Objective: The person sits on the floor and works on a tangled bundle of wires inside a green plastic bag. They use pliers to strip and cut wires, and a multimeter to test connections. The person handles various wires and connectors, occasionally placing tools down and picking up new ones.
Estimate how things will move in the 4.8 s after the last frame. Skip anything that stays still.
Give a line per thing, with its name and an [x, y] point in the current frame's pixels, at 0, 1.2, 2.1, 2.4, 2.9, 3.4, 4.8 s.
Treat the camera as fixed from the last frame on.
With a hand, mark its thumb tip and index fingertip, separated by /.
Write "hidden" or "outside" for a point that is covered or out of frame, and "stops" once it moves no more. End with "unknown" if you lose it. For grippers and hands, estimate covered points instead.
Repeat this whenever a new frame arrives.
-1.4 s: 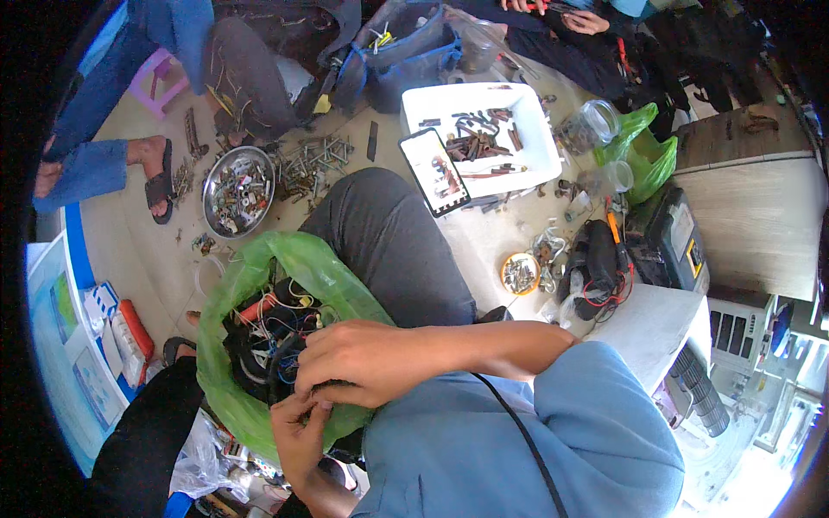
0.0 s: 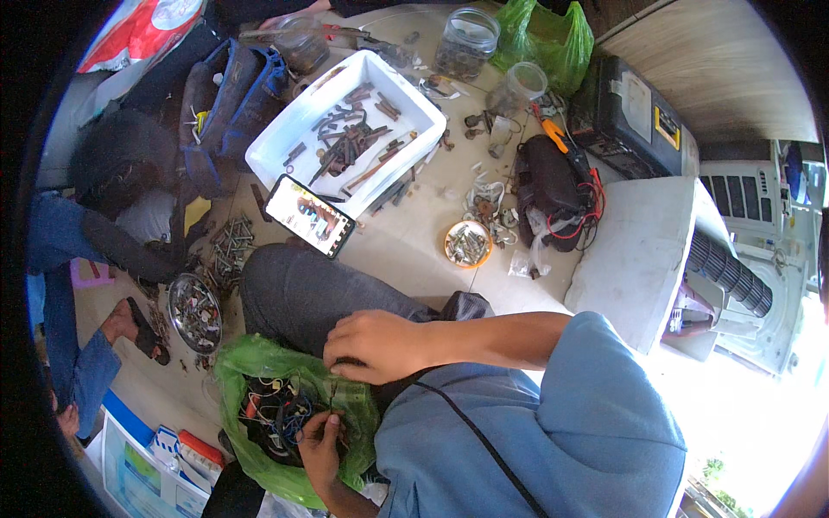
orange and black clamp multimeter with leads: [570, 152] [569, 148] [572, 262] [431, 461] outside outside outside
left hand: [333, 417]/[332, 414] [331, 410]/[325, 411] [310, 441]/[371, 362] [409, 483]/[442, 417] [326, 491]/[377, 456] outside/[297, 479] outside/[271, 507]
right hand: [342, 373]/[338, 364] [571, 166]/[585, 164] [567, 295]/[610, 241] [480, 419]/[421, 431] [614, 428]/[620, 380] [457, 443]/[452, 424] outside/[334, 506]

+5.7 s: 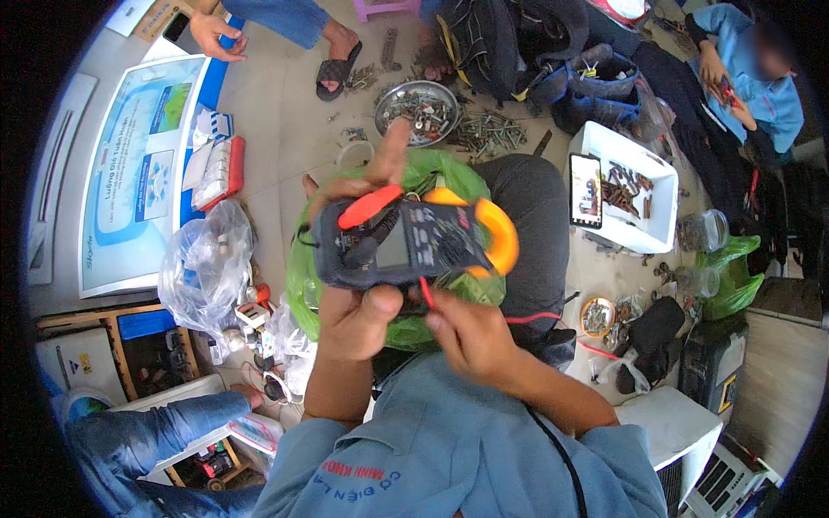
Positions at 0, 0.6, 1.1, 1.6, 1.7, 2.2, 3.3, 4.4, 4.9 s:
orange and black clamp multimeter with leads: [412, 241] [416, 253] [421, 273] [387, 258] [370, 254] [263, 306] [319, 211] [303, 232] [303, 234]
left hand: [385, 301]/[385, 171] [424, 307]/[418, 218] [428, 318]/[424, 242] [363, 320]/[315, 201] [344, 310]/[294, 200] [189, 421]/[159, 255] [236, 239]/[214, 171] [214, 244]/[231, 147] [237, 220]/[238, 166]
right hand: [437, 316]/[433, 296] [464, 344]/[463, 315] [476, 350]/[472, 319] [430, 339]/[430, 318] [432, 336]/[431, 303] [573, 235]/[581, 213] [506, 308]/[502, 281] [584, 193]/[615, 174] [573, 185]/[612, 164]

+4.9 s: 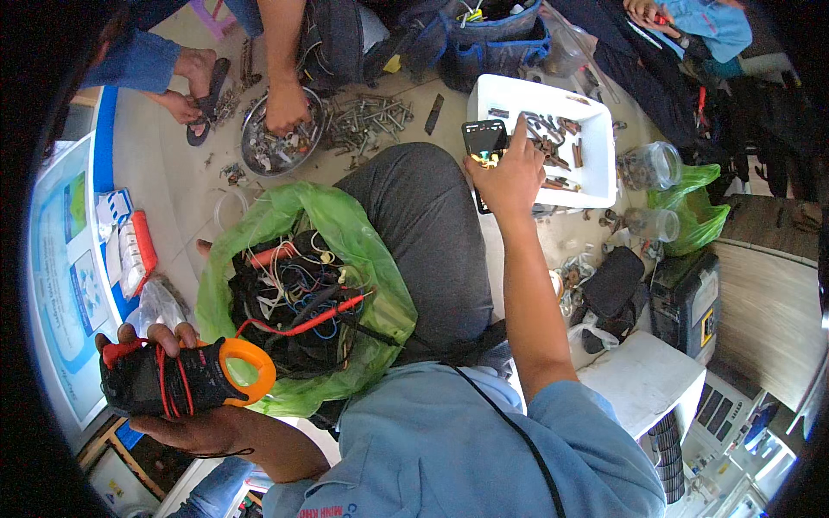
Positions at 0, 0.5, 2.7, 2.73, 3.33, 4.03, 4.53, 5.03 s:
orange and black clamp multimeter with leads: [185, 377] [193, 370] hidden hidden [181, 388] [246, 339] [252, 326] [242, 338]
left hand: [131, 422]/[111, 334] [140, 413]/[119, 316] unknown
right hand: [478, 159]/[523, 122] [520, 194]/[516, 172] [294, 318]/[270, 315] [297, 316]/[269, 312] [377, 336]/[360, 293] [475, 278]/[465, 262] [441, 272]/[431, 258] [419, 279]/[394, 284]

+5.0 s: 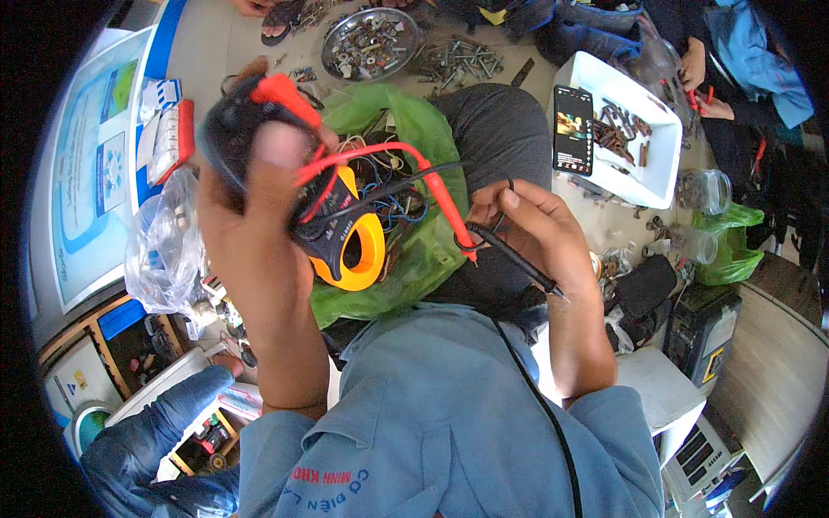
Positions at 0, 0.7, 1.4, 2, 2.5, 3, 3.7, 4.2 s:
orange and black clamp multimeter with leads: [301, 188] [377, 242] [373, 254] [278, 254] [236, 282] [255, 268] [230, 269] [228, 149]
left hand: [300, 138]/[280, 95] [422, 235]/[396, 189] [413, 254]/[383, 205] [276, 220]/[261, 165] [150, 242]/[247, 125] [182, 156]/[270, 146] [93, 167]/[209, 123] [77, 184]/[174, 48]
right hand: [506, 190]/[475, 192] [460, 268]/[447, 219] [456, 266]/[455, 258] [487, 248]/[484, 231] [396, 280]/[379, 162] [405, 233]/[402, 191] [348, 273]/[358, 232] [287, 283]/[282, 243]

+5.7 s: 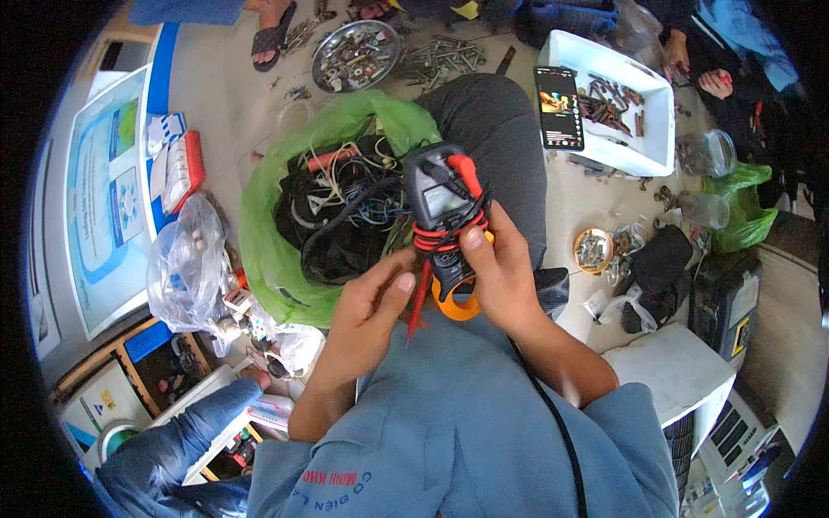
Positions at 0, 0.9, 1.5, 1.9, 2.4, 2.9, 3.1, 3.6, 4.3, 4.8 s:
orange and black clamp multimeter with leads: [448, 229] [534, 222] [682, 277] [673, 273] [530, 234] [548, 196] [542, 194] [546, 198] [457, 203] [455, 244]
black zippered carrying case: [659, 259] [659, 259] [659, 259] [670, 256] [468, 191] [414, 197] [418, 197] [421, 199] [440, 239] [448, 266]
left hand: [415, 278]/[417, 242] [517, 224]/[498, 181] [590, 265]/[600, 246] [565, 274]/[579, 249] [486, 290]/[417, 167] [391, 272]/[398, 209] [398, 274]/[405, 208] [407, 274]/[404, 210] [397, 272]/[413, 214] [420, 273]/[432, 224]
right hand: [452, 229]/[451, 207] [545, 268]/[623, 190] [676, 267]/[674, 274] [657, 275]/[673, 284] [507, 300]/[512, 223] [525, 268]/[528, 182] [514, 253]/[534, 180] [519, 259]/[534, 186] [469, 252]/[490, 208] [522, 299]/[515, 266]

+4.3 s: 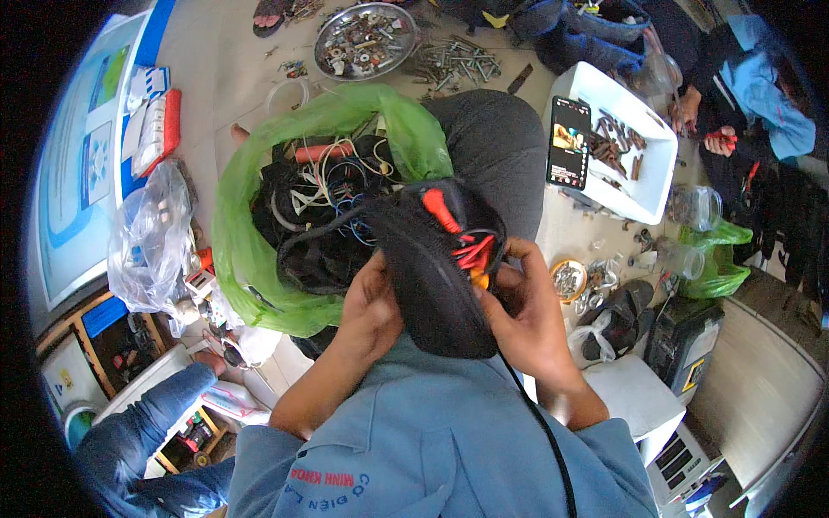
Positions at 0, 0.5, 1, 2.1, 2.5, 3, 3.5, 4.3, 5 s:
orange and black clamp multimeter with leads: [460, 236] [452, 278] hidden hidden hidden hidden hidden hidden hidden
black zippered carrying case: [435, 269] [447, 303] [435, 326] [410, 254] [391, 265] [537, 334] [734, 276] hidden hidden
left hand: [393, 306]/[406, 233] [411, 302]/[423, 244] [393, 313]/[434, 264] [329, 197]/[382, 169] [344, 264]/[367, 201] [491, 345]/[497, 265] [538, 229]/[529, 181] [412, 200]/[417, 174] [393, 184]/[383, 146]
right hand: [464, 288]/[492, 246] [514, 347]/[513, 316] [505, 320]/[470, 295] [466, 324]/[477, 324] [490, 314]/[510, 310] [543, 310]/[549, 232] [731, 286]/[731, 281] [659, 263]/[656, 254] [459, 250]/[522, 209]

